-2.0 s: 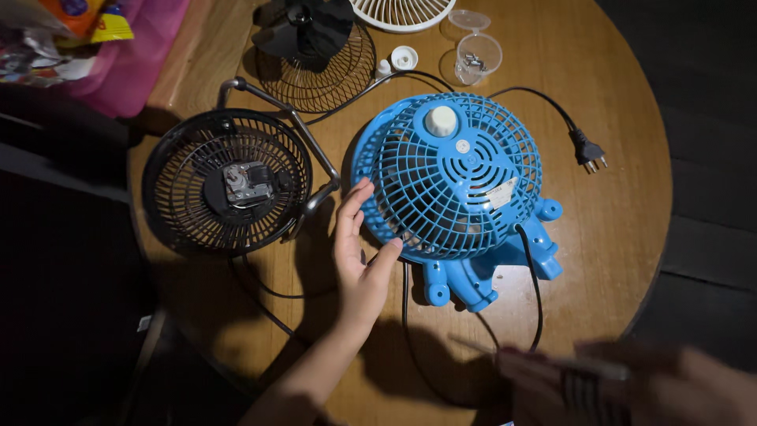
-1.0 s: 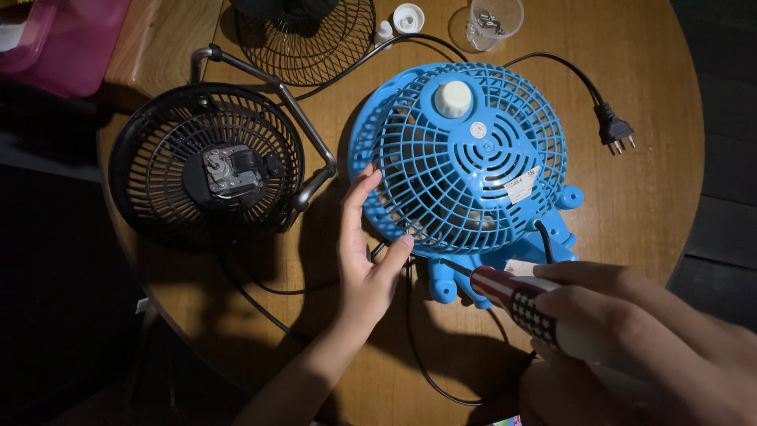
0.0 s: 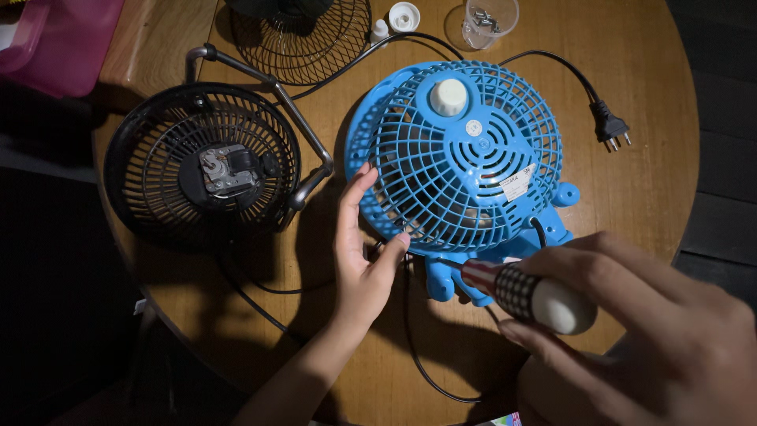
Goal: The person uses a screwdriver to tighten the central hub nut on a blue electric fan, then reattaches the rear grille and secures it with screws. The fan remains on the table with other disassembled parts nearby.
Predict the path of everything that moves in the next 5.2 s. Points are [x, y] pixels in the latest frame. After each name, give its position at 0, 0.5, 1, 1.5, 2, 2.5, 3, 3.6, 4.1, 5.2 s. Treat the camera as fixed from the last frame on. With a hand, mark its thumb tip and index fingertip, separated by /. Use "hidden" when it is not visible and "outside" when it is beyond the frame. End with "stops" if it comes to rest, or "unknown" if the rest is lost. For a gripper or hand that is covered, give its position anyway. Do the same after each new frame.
screwdriver with stars-and-stripes handle: [503, 282] [498, 265] [501, 267] [528, 281] [587, 313] [639, 353] [694, 415] outside outside outside
small metal screw: hidden hidden hidden hidden [451, 276] [466, 287] [460, 289] [467, 277] [453, 227] hidden
left hand: [405, 235]/[375, 173] [406, 232]/[375, 171] [406, 231]/[379, 171] [408, 233]/[379, 170] [443, 287]/[450, 233] [463, 288]/[468, 247] [445, 277]/[456, 236] [450, 289]/[451, 247] [445, 243]/[447, 200] [501, 31]/outside
right hand: [527, 330]/[537, 271] [497, 334]/[506, 226] [513, 322]/[502, 251] [542, 316]/[524, 260] [589, 345]/[606, 363] [679, 402]/[736, 343] outside outside outside outside

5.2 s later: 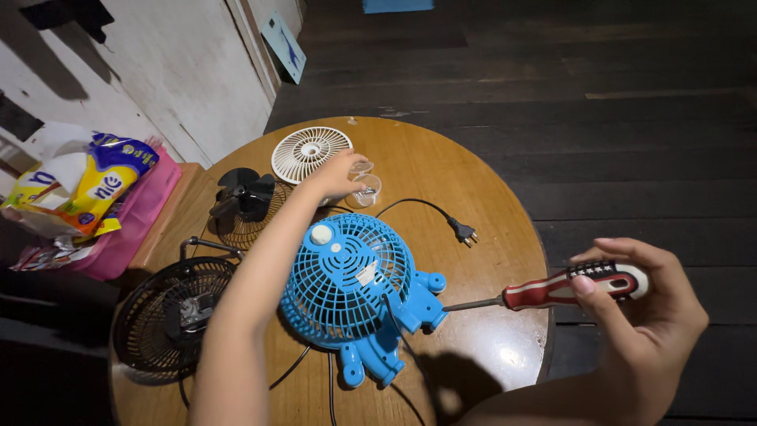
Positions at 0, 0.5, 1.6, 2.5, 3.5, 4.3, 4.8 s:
screwdriver with stars-and-stripes handle: [546, 293] [525, 335] outside [474, 417] outside [507, 412] [528, 391]
left hand: [366, 191]/[366, 159] [332, 337]/[334, 282] outside/[364, 383] outside outside/[373, 425] outside outside
right hand: [583, 274]/[604, 246] [531, 319]/[555, 267] outside/[495, 417] [513, 425]/[606, 424] outside [565, 424]/[603, 408] [580, 376]/[560, 365]

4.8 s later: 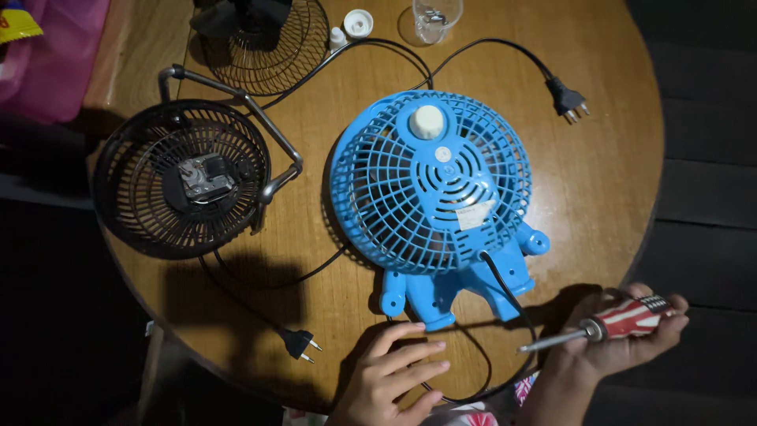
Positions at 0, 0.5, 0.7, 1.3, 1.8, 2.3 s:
screwdriver with stars-and-stripes handle: [609, 324] [630, 333] [623, 333] [608, 336] [599, 375] [549, 358]
left hand: [437, 396]/[443, 367] [433, 366]/[447, 361] [434, 375]/[444, 361] [437, 385]/[444, 358] [452, 392]/[451, 353] [449, 408]/[453, 370]
right hand: [685, 324]/[668, 311] [686, 323]/[660, 302] [687, 322]/[662, 305] [699, 329]/[679, 310] [615, 361]/[701, 369] [573, 340]/[642, 327]

